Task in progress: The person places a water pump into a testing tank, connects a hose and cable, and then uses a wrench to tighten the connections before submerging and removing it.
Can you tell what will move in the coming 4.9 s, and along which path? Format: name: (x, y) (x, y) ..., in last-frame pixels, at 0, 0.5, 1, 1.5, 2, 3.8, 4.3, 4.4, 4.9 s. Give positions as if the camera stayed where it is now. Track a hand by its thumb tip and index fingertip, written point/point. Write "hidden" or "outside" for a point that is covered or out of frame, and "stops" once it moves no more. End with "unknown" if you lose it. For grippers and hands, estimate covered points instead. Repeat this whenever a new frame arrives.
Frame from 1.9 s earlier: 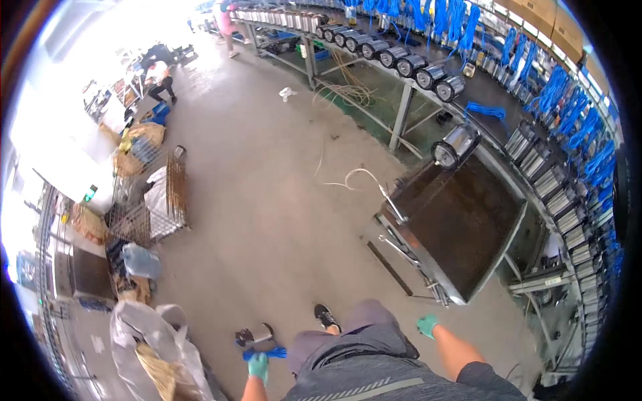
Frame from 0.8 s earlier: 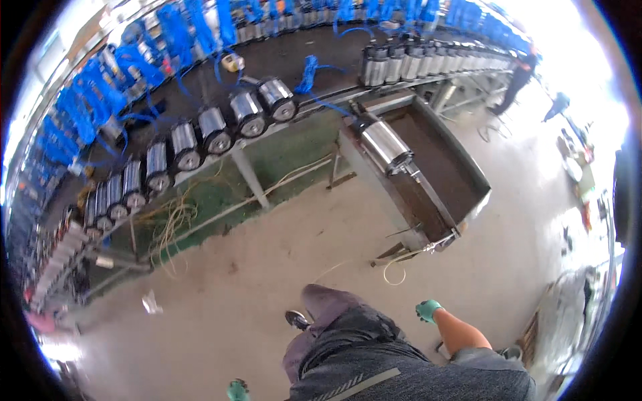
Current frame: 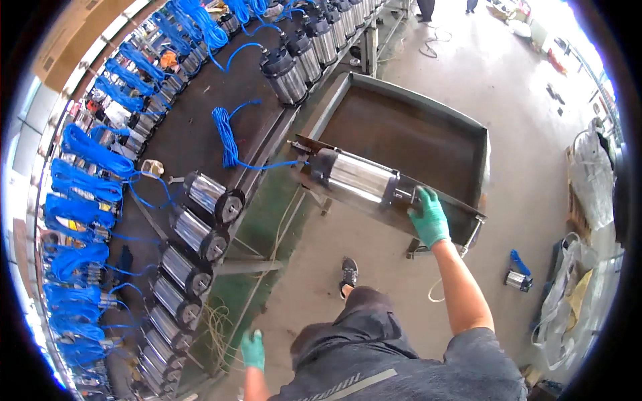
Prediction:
steel water pump with black end caps: (356, 178) (358, 182) (355, 184) (350, 185) (349, 184) (345, 189) stops
metal air nozzle with hose: (472, 234) (472, 234) (472, 234) (472, 234) (472, 234) (475, 214) (423, 223) stops
left hand: (256, 329)/(253, 327) (333, 180)/(314, 156) (330, 184)/(314, 161) (323, 182)/(309, 164) stops
right hand: (413, 210)/(419, 188) (410, 204)/(416, 196) (410, 203)/(420, 200) (404, 196)/(399, 205) (403, 196)/(402, 210) (471, 211)/(477, 214) (425, 203)/(420, 203) stops

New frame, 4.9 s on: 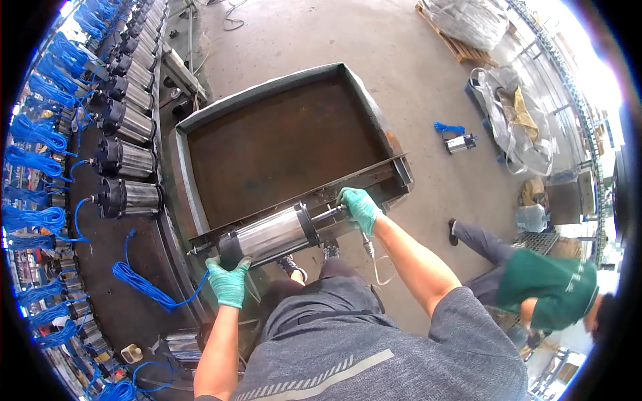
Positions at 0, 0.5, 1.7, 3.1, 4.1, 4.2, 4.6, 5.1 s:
metal air nozzle with hose: (357, 223) (369, 222) (406, 180) stops
metal T-handle valve fitting: (201, 249) (201, 249) (209, 244) (224, 256) (224, 258) (220, 259) (220, 258) (226, 256)
left hand: (248, 259)/(222, 258) (245, 258)/(222, 256) (205, 251)/(203, 245) (224, 264)/(216, 248) (224, 268)/(217, 251) (220, 268)/(212, 247) (217, 265)/(216, 247) (224, 263)/(219, 259)
right hand: (344, 198)/(339, 202) (353, 201)/(350, 198) (285, 216)/(288, 205) unknown

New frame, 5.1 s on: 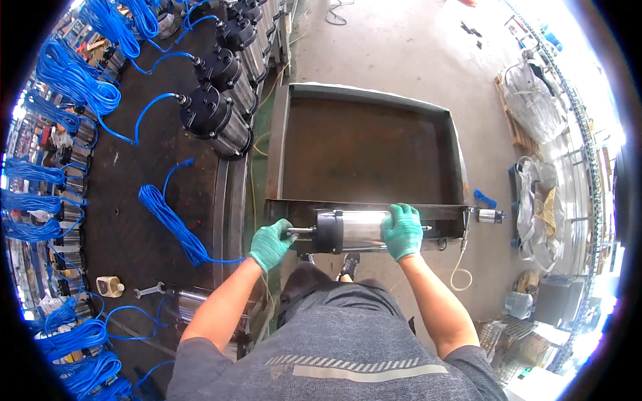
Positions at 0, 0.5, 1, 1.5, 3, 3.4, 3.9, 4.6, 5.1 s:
metal T-handle valve fitting: (297, 231) (291, 229) (290, 229) (285, 227) (287, 228) (290, 230) (292, 232) (297, 231) (283, 230)
left hand: (295, 237)/(290, 231) (287, 235)/(286, 217) (291, 232)/(288, 224) (289, 236)/(273, 230) (289, 237)/(276, 231) (291, 231)/(294, 234) (291, 240)/(283, 236) (297, 233)/(295, 228) (277, 237)/(269, 216)
right hand: (390, 216)/(392, 209) (384, 219)/(390, 212) (384, 216)/(389, 213) (384, 215)/(388, 212) (385, 216)/(390, 213) (385, 216)/(390, 213) (388, 216)/(392, 208) (389, 216)/(392, 208) (425, 220)/(431, 211)

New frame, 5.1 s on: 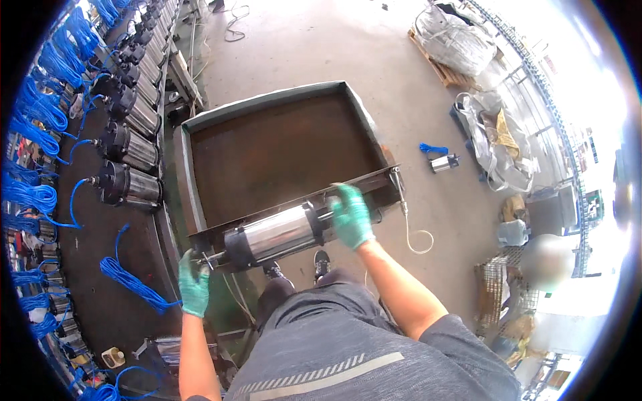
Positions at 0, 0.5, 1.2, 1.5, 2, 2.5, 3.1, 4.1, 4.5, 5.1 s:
metal air nozzle with hose: (399, 188) (387, 188) (208, 287) (211, 289) (208, 290) (210, 291) (300, 219) (399, 184) stops
dark metal hook: (377, 216) (377, 216) (377, 216) (377, 216) (377, 216) (377, 216) hidden (382, 215) (395, 238) (369, 180)
left hand: (205, 267)/(192, 251) (247, 275)/(233, 259) (182, 263)/(193, 268) (192, 254)/(200, 260) (198, 253)/(203, 260) (197, 253)/(203, 260) (283, 197)/(288, 193) (193, 291)/(187, 286) (201, 291)/(184, 277) (203, 276)/(200, 276)
right hand: (337, 202)/(341, 190) (388, 203)/(384, 209) (289, 226)/(287, 216) (289, 221)/(288, 207) (290, 219)/(289, 206) (290, 221)/(289, 206) (320, 249)/(315, 226) (377, 221)/(382, 216) (402, 225)/(406, 222) (393, 185)/(394, 178)

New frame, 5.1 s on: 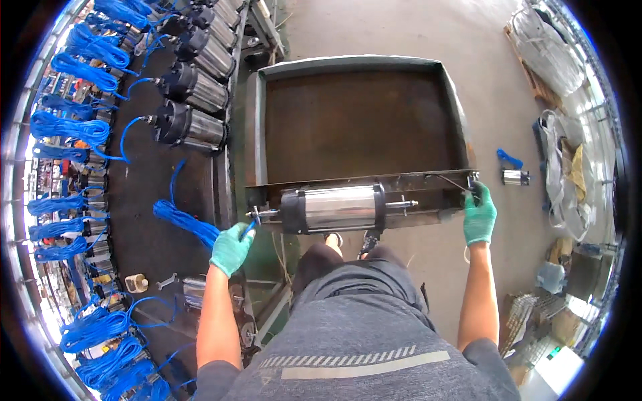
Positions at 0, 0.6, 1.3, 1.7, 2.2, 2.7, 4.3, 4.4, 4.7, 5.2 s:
steel water pump with black end caps: (334, 209) (334, 209) (333, 206) (320, 181) (328, 135) (340, 144) (346, 141) stops
bundled blue power cable: (188, 223) (184, 219) (204, 216) (212, 215) (219, 211) (224, 213) (214, 215) stops
metal T-handle valve fitting: (263, 214) (263, 214) (265, 218) (250, 193) (274, 160) hidden (301, 156) stops
dark metal hook: (449, 180) (428, 180) (419, 206) (422, 173) (402, 132) (397, 147) stops
left hand: (250, 231)/(247, 229) (247, 193)/(244, 205) (249, 212)/(254, 223) (228, 179)/(235, 192) (262, 132)/(266, 141) (280, 138)/(282, 147) (283, 155)/(278, 160) stops
right hand: (469, 192)/(472, 185) (443, 201)/(438, 194) (440, 206)/(428, 205) (454, 161)/(438, 158) (418, 123)/(407, 120) (407, 143)/(400, 142) (410, 144)/(413, 140) stops

